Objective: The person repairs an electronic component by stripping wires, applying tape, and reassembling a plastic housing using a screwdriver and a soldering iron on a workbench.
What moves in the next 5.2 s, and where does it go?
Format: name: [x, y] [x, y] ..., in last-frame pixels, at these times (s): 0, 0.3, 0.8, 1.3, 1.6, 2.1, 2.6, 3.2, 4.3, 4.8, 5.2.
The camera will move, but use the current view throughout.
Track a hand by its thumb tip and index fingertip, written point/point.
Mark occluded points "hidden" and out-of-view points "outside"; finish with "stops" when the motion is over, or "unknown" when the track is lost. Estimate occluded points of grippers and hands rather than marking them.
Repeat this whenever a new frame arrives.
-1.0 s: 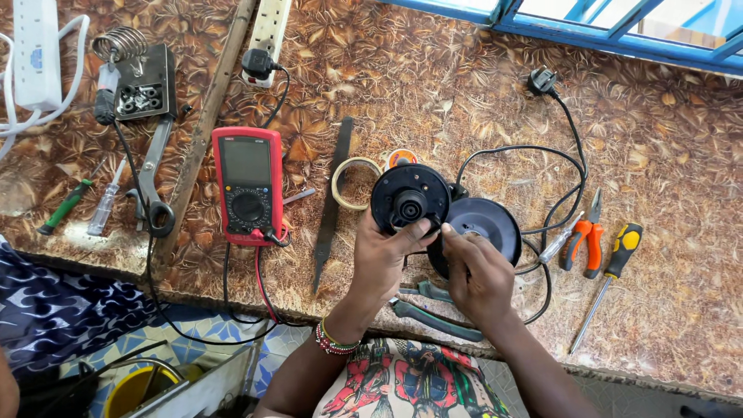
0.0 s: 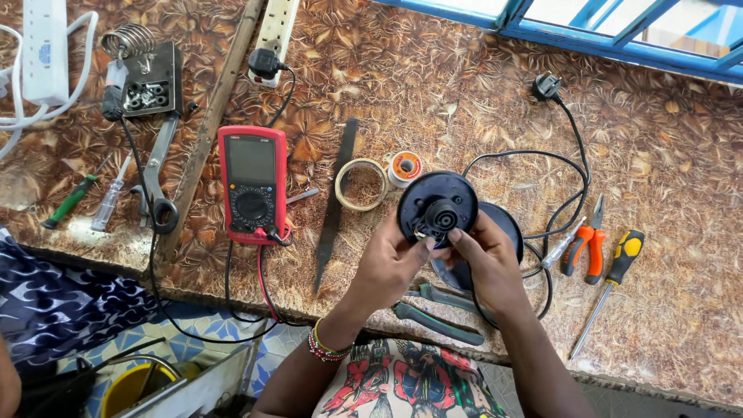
small black round kettle connector base with cord: [438, 210] [439, 212] [439, 213] [442, 214] [439, 215] [440, 221] [437, 216] [433, 219] [399, 212] [411, 216] [405, 211]
large black round plastic cover with centre hole: [481, 245] [481, 245] [481, 245] [481, 245] [481, 245] [481, 245] [481, 245] [481, 245] [477, 252] [503, 219] [507, 211]
left hand: [437, 246]/[439, 214] [439, 243]/[440, 210] [437, 241]/[440, 212] [429, 238]/[442, 212] [430, 235]/[440, 210] [419, 253]/[430, 214] [430, 249]/[426, 199] [437, 256]/[432, 194] [406, 226]/[392, 198] [420, 228]/[413, 197] [407, 223]/[404, 195]
right hand: [454, 231]/[448, 227] [455, 230]/[452, 225] [455, 232]/[450, 229] [459, 232]/[453, 230] [453, 239]/[480, 189] [459, 239]/[455, 194] [439, 246]/[460, 208] [443, 234]/[452, 207] [487, 250]/[512, 214] [548, 221]/[540, 195] [568, 232]/[518, 199]

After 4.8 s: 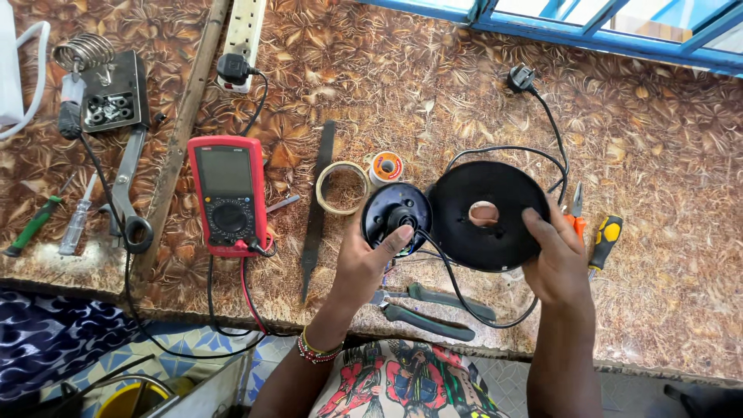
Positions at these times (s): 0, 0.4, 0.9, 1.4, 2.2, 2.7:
large black round plastic cover with centre hole: [488, 216] [491, 209] [493, 200] [479, 198] [433, 212] [444, 227]
left hand: [405, 230]/[397, 199] [392, 227]/[388, 198] [397, 223]/[390, 197] [412, 225]/[402, 194] [418, 236]/[419, 200] [417, 238]/[404, 202]
right hand: [532, 214]/[523, 188] [552, 225]/[501, 195] [572, 233]/[512, 187] [547, 218]/[488, 199] [452, 248]/[428, 190] [470, 219]/[462, 159]

